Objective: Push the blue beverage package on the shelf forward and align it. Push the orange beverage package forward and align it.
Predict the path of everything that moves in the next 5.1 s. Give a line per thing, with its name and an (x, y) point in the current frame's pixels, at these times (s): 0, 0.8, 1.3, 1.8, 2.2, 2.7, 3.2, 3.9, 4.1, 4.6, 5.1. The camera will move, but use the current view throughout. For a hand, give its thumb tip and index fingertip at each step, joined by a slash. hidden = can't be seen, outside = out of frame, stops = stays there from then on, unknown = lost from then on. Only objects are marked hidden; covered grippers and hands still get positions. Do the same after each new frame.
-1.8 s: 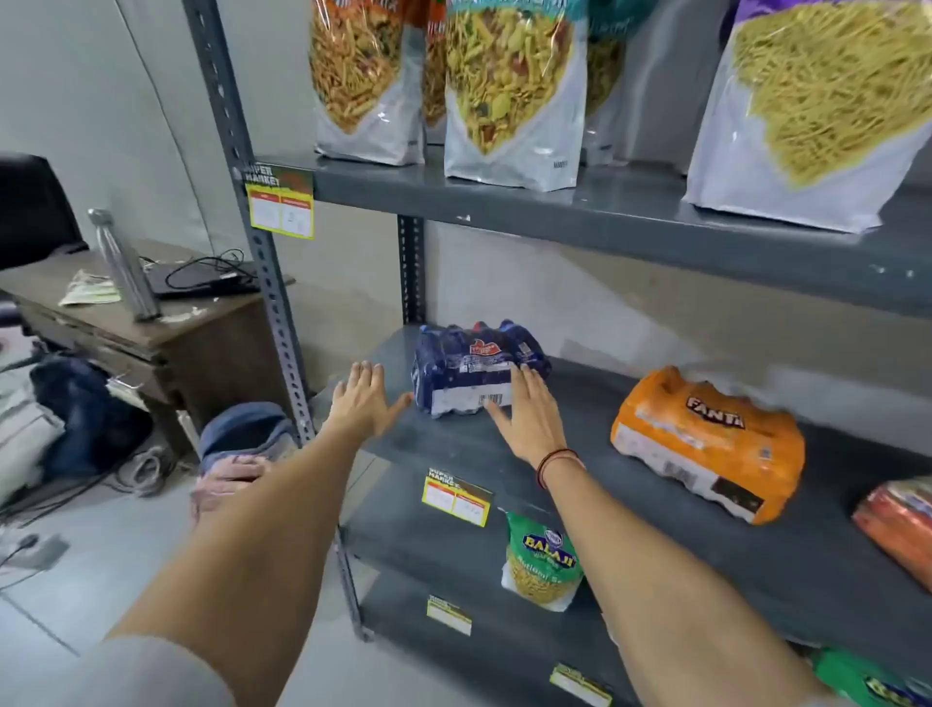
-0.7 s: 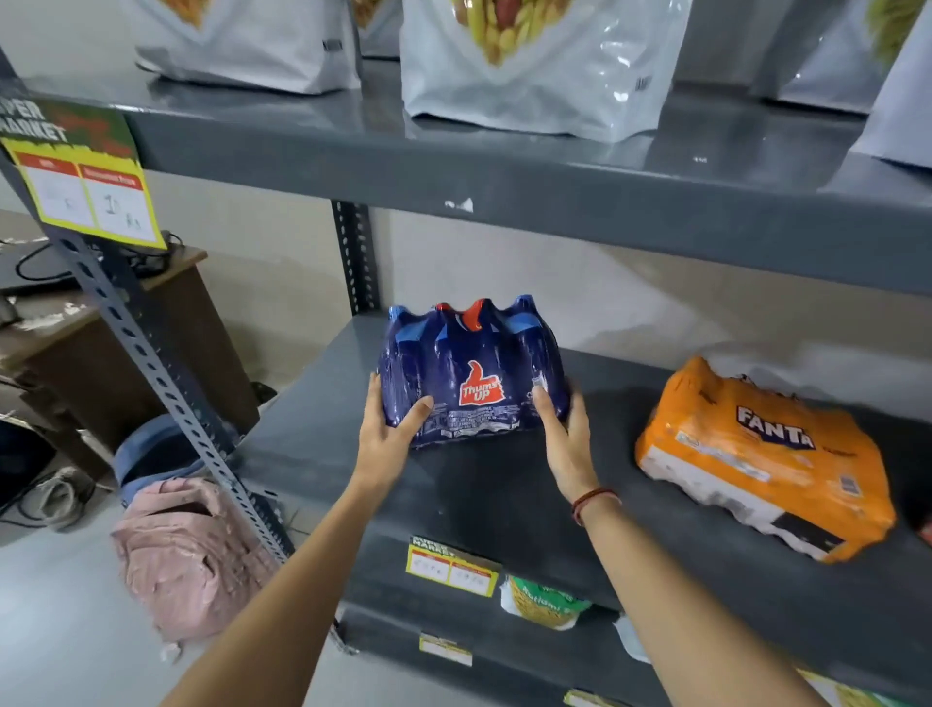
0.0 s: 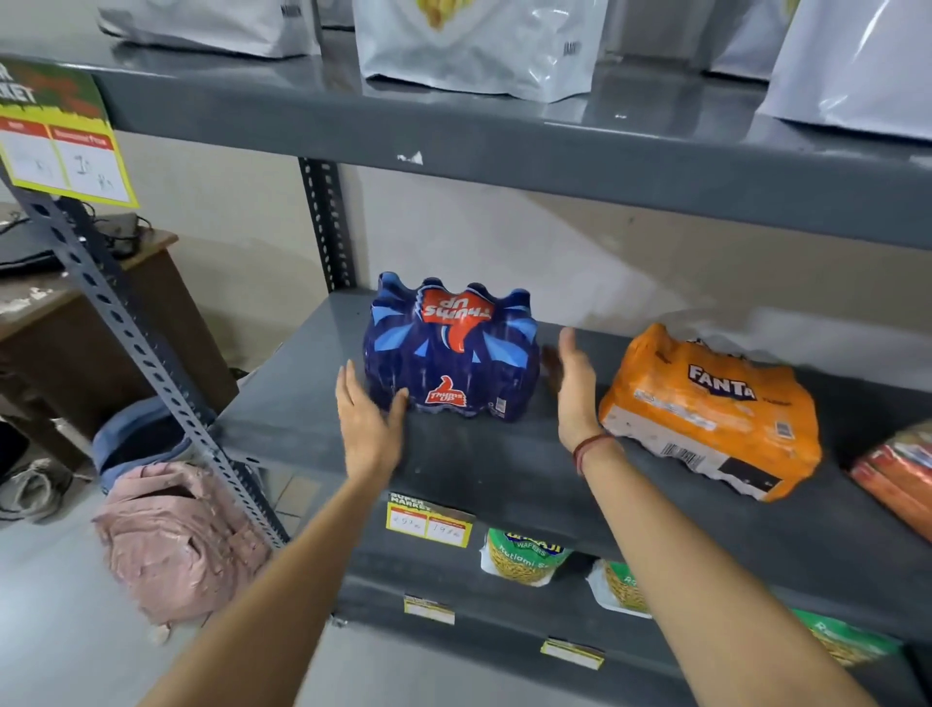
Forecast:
blue Thums Up bottle pack: (450, 347) (455, 357) (453, 365) (453, 358) (436, 369) (399, 398) (392, 402) stops
orange Fanta bottle pack: (711, 410) (711, 410) (711, 410) (711, 410) (711, 410) (711, 410) (711, 410) (711, 410) (701, 402) (693, 400) (670, 411)
left hand: (406, 389)/(354, 362) (426, 422)/(405, 374) (399, 379)/(362, 352) (395, 381)/(373, 360) (377, 390)/(353, 369) (333, 424)/(307, 397) (328, 426)/(306, 399) (589, 506)/(583, 497) (644, 419)/(621, 394) (662, 408)/(621, 391) (637, 462)/(597, 416)
right hand: (554, 330)/(552, 336) (468, 364)/(475, 368) (498, 379)/(547, 347) (492, 404)/(531, 374) (478, 417)/(521, 384) (442, 453)/(487, 416) (437, 459)/(485, 417) (702, 423)/(713, 411) (781, 420)/(836, 416) (786, 443)/(793, 426) (747, 494)/(773, 460)

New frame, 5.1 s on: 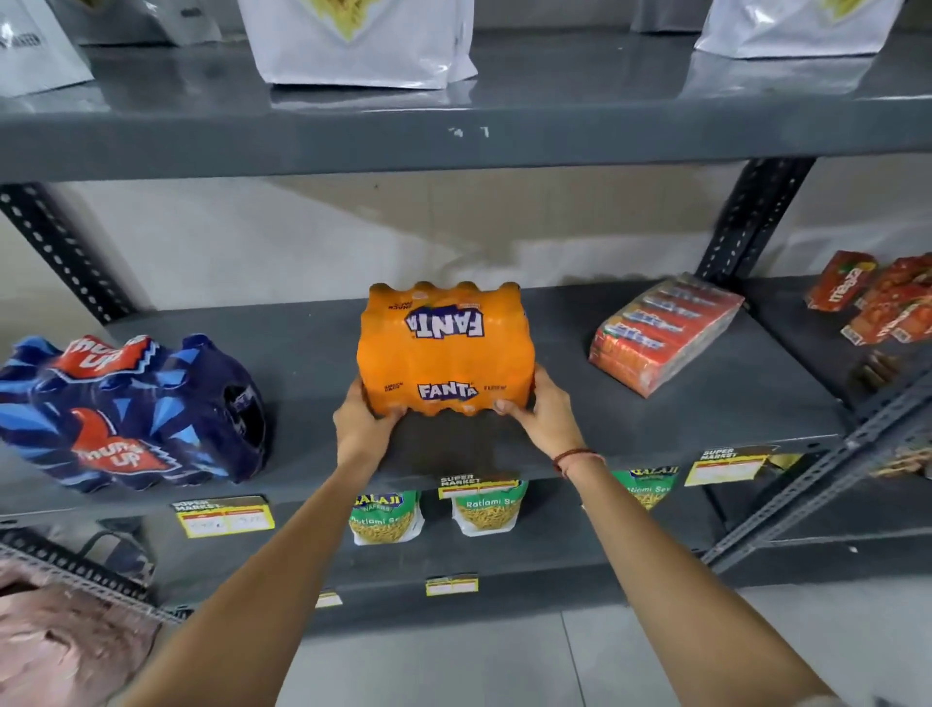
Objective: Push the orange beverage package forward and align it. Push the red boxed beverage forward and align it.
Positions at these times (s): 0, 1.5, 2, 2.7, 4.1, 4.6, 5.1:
orange Fanta bottle pack: (446, 350) (424, 352) (429, 366) (433, 386) (419, 388) stops
red Maaza carton pack: (666, 334) (666, 334) (666, 334) (666, 334) (644, 330) (661, 340) (689, 368)
left hand: (407, 403)/(372, 373) (385, 395)/(358, 374) (382, 413)/(350, 391) (382, 440)/(351, 411) (673, 344)/(609, 340) (642, 346)/(615, 330) (635, 386)/(612, 343)
right hand: (491, 400)/(515, 367) (480, 345)/(521, 326) (479, 387)/(512, 360) (488, 415)/(525, 385) (691, 300)/(738, 281) (717, 330)/(753, 328) (738, 408)/(788, 394)

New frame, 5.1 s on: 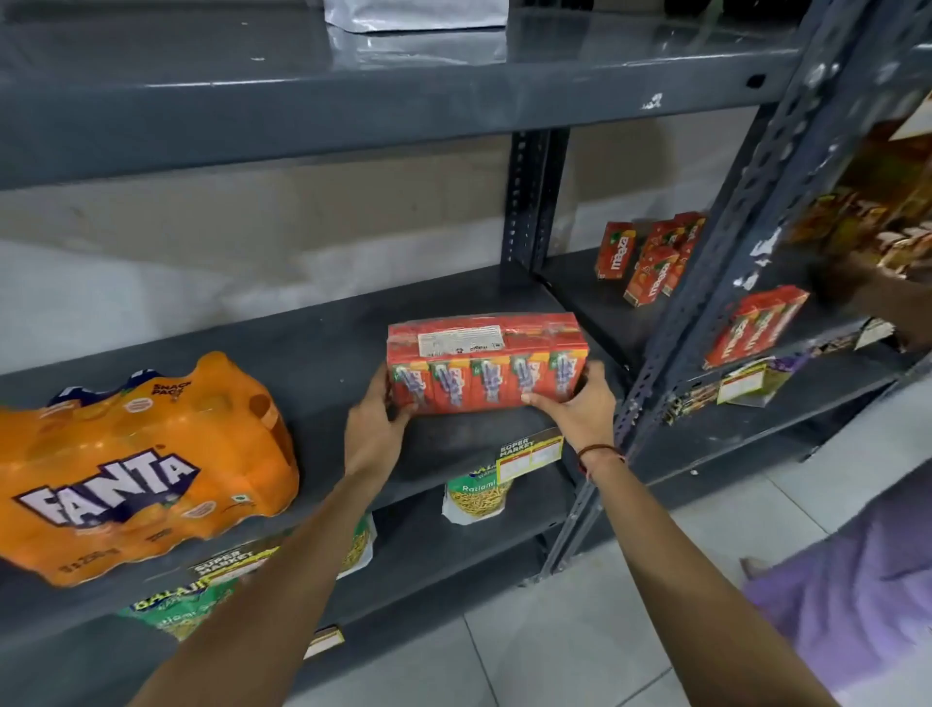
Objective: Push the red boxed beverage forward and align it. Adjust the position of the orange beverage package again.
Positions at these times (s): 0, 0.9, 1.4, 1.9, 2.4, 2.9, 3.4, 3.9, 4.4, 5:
orange Fanta bottle pack: (138, 466) (138, 466) (138, 466) (138, 466) (138, 466) (138, 466) (138, 466) (138, 466) (145, 465) (208, 453)
red Maaza carton pack: (486, 361) (502, 356) (480, 353) (475, 351) (478, 375) (499, 374) (517, 366) (543, 358) stops
left hand: (419, 398)/(391, 356) (519, 450)/(484, 377) (411, 401)/(366, 376) (419, 396)/(392, 374) (426, 439)/(393, 410) (450, 439)/(415, 404) (469, 427)/(435, 392) (281, 522)/(277, 504) (102, 547)/(48, 526) (159, 541)/(112, 518)
right hand: (525, 396)/(566, 373) (560, 414)/(528, 421) (518, 338)/(543, 332) (524, 327)/(548, 328) (535, 360)/(556, 357) (560, 358)/(575, 358) (580, 351)/(602, 353) (413, 448)/(430, 422) (228, 494)/(272, 439) (293, 481)/(331, 431)

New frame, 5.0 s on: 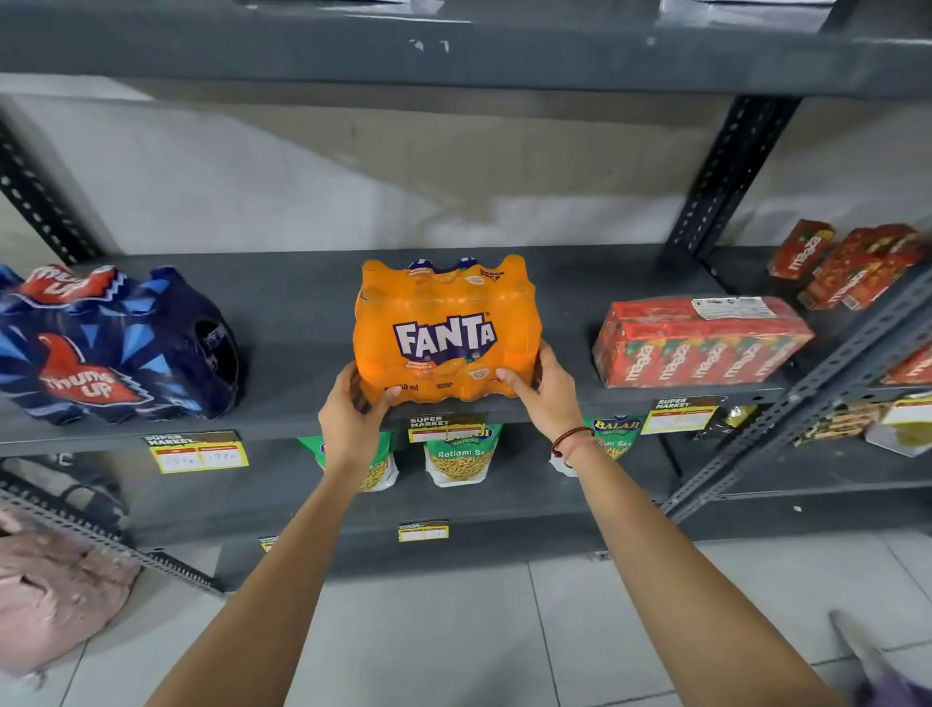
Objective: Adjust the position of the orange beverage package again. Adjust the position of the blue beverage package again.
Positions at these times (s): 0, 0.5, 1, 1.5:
blue Thums Up bottle pack: (105, 344) (105, 344) (100, 336) (147, 337)
left hand: (399, 385)/(363, 362) (186, 423)/(180, 418) outside (47, 361)/(54, 357)
right hand: (498, 370)/(525, 342) (357, 415)/(369, 402) (160, 392)/(204, 351) (217, 384)/(248, 354)

